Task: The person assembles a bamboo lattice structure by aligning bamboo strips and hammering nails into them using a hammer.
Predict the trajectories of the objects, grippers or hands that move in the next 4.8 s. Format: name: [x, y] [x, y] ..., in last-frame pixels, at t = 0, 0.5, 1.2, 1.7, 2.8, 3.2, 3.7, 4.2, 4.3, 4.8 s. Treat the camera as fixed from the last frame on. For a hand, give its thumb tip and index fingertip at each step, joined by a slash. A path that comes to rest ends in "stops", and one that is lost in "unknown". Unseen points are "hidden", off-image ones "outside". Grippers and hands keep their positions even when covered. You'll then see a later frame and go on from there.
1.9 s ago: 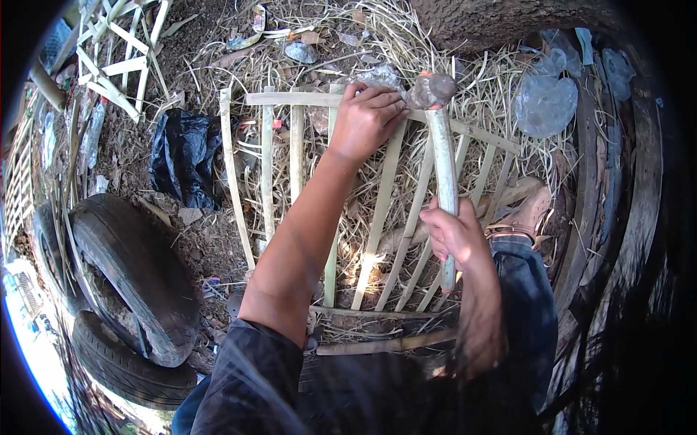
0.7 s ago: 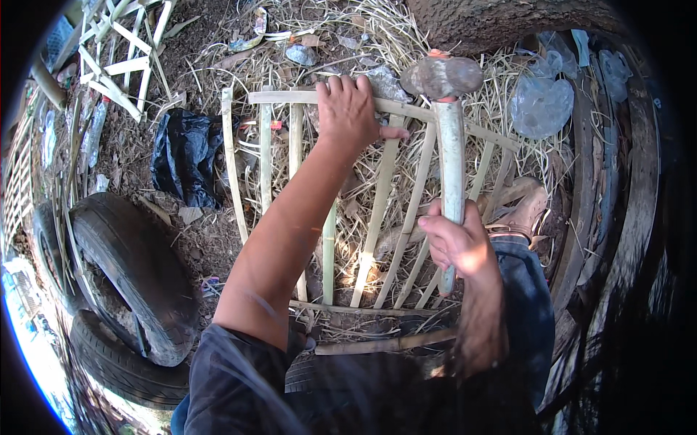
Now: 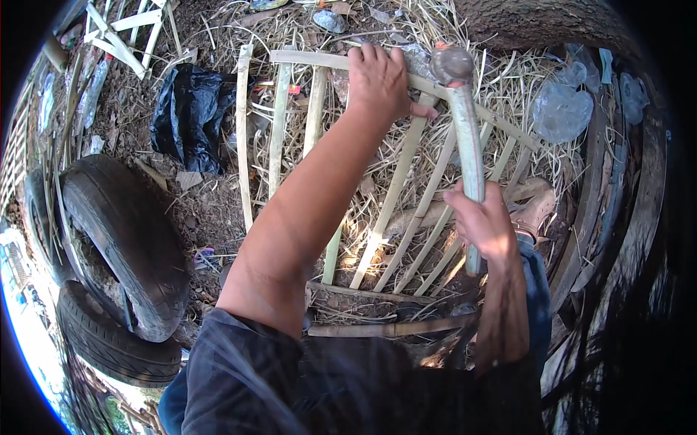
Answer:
hammer with pale handle: [468, 139] [478, 131] [480, 117] [460, 77] [453, 79] [454, 74] [462, 76] [472, 149] [464, 148] [485, 140]
left hand: [428, 118]/[384, 63] [433, 118]/[386, 62] [436, 93]/[408, 79] [425, 83]/[413, 89] [431, 90]/[426, 94] [426, 99]/[417, 72] [424, 120]/[391, 66] stops
right hand: [445, 191]/[452, 204] [455, 194]/[462, 200] [460, 151]/[470, 162] [443, 101]/[440, 114] [438, 90]/[433, 102] [438, 95]/[436, 102] [439, 94]/[442, 105] [438, 188]/[444, 196] [437, 187]/[444, 193] [453, 188]/[459, 198]

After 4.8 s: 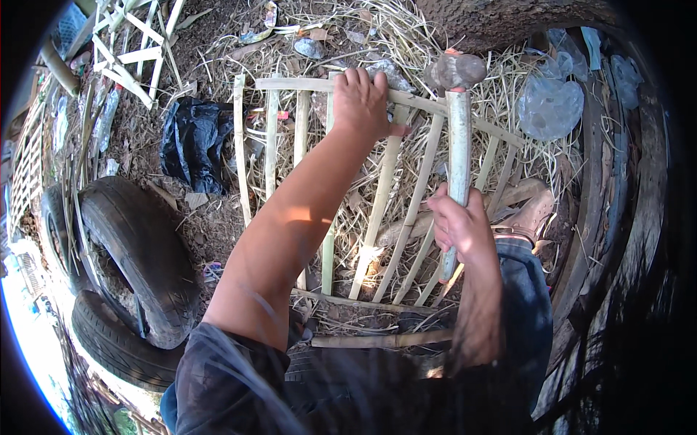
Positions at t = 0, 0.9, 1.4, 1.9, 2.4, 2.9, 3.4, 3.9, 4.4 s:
hammer with pale handle: [460, 147] [448, 152] [452, 143] [458, 136] [468, 134] [448, 138] [452, 137] [474, 148] [459, 120]
bamboo lattice frame of parallel slats: [377, 194] [381, 194] [377, 191] [385, 188] [386, 185] [388, 181] [388, 187] [391, 185] [390, 194]
right hand: [431, 197]/[438, 207] [427, 192]/[436, 198] [425, 196]/[435, 202] [433, 195]/[443, 202] [438, 201]/[450, 205] [436, 199]/[446, 201] [445, 191]/[456, 192] [457, 204]/[467, 207] unknown

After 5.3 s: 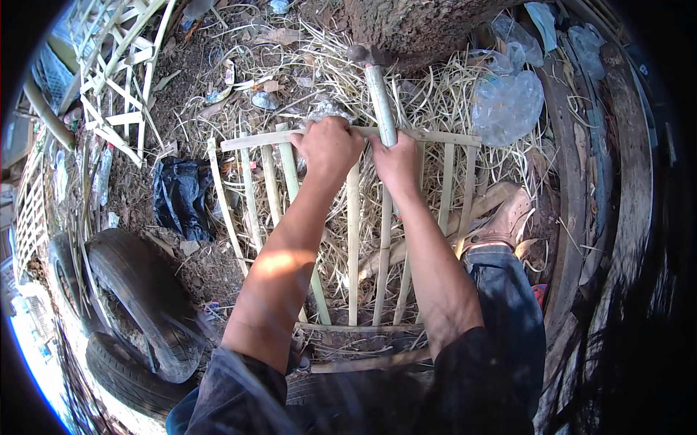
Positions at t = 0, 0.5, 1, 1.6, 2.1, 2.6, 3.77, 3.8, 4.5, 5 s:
hammer with pale handle: [383, 114] [375, 117] [377, 116] [375, 117] [374, 115] [377, 116] [393, 178] [389, 175] [392, 175] [400, 187]
bamboo lattice frame of parallel slats: [351, 226] [353, 227] [353, 226] [353, 226] [352, 226] [353, 225] [352, 225] [359, 213] [350, 223] [347, 225]
left hand: [353, 134]/[346, 136] [357, 134]/[356, 138] [359, 136]/[342, 137] [353, 134]/[331, 129] [359, 135]/[320, 143] [363, 137]/[317, 146] [359, 135]/[322, 138] [359, 135]/[322, 138] [360, 132]/[328, 131] [358, 135]/[313, 140]
right hand: [373, 137]/[379, 142] [365, 137]/[371, 140] [365, 139]/[373, 143] [362, 139]/[375, 145] [363, 139]/[375, 146] [366, 140]/[377, 145] [388, 198]/[390, 227] [387, 196]/[389, 225] [393, 191]/[395, 226] [403, 202]/[400, 237]

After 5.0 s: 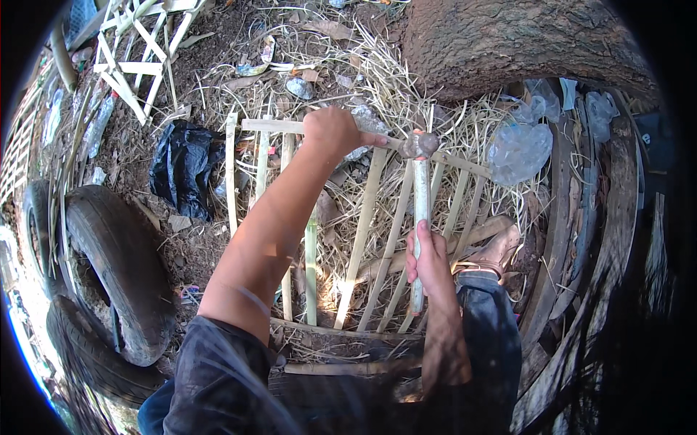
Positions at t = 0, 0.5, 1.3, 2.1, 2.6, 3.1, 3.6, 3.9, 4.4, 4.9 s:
hammer with pale handle: [421, 204] [432, 215] [417, 193] [418, 192] [423, 188] [404, 187] [411, 184] stops
bamboo lattice frame of parallel slats: [357, 231] [361, 231] [360, 230] [356, 230] [349, 228] [347, 228] [345, 227] [346, 226] [343, 224] [339, 225]
left hand: [388, 146]/[339, 139] [406, 161]/[379, 118] [383, 157]/[384, 119] [385, 158]/[385, 122] [377, 154]/[371, 109] [376, 155]/[370, 111] [377, 152]/[371, 115] [375, 151]/[371, 116] [379, 150]/[373, 113] [379, 149]/[374, 110]
right hand: [423, 219]/[412, 250] [428, 231]/[418, 256] [417, 206]/[410, 236] [422, 203]/[416, 234] [423, 207]/[415, 237] [408, 199]/[403, 232] [412, 195]/[406, 229] [412, 195]/[405, 227] [421, 198]/[414, 234] [419, 191]/[414, 226]

